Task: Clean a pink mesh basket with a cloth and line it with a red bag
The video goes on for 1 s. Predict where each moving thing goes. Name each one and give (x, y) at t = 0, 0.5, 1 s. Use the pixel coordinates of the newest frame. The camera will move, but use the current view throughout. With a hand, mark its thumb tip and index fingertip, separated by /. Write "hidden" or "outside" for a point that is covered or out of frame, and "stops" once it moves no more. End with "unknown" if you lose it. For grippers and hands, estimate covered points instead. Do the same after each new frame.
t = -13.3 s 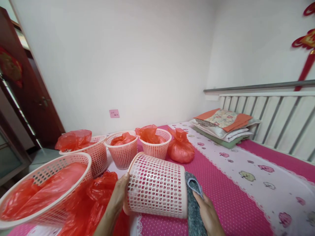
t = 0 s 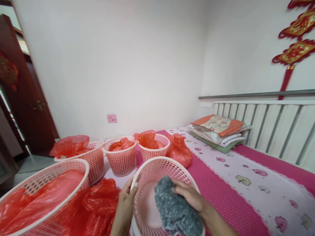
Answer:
pink mesh basket: (165, 197) (154, 192) (151, 192)
gray-blue cloth: (176, 208) (186, 212) (200, 216)
left hand: (139, 181)/(140, 174) (130, 178)/(130, 172) (157, 193)/(158, 181)

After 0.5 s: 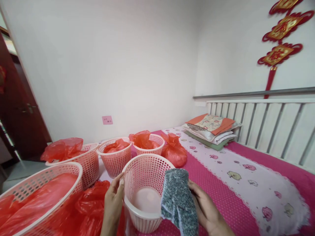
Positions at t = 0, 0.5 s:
gray-blue cloth: (178, 208) (189, 211)
left hand: (124, 179)/(124, 174) (149, 192)/(151, 180)

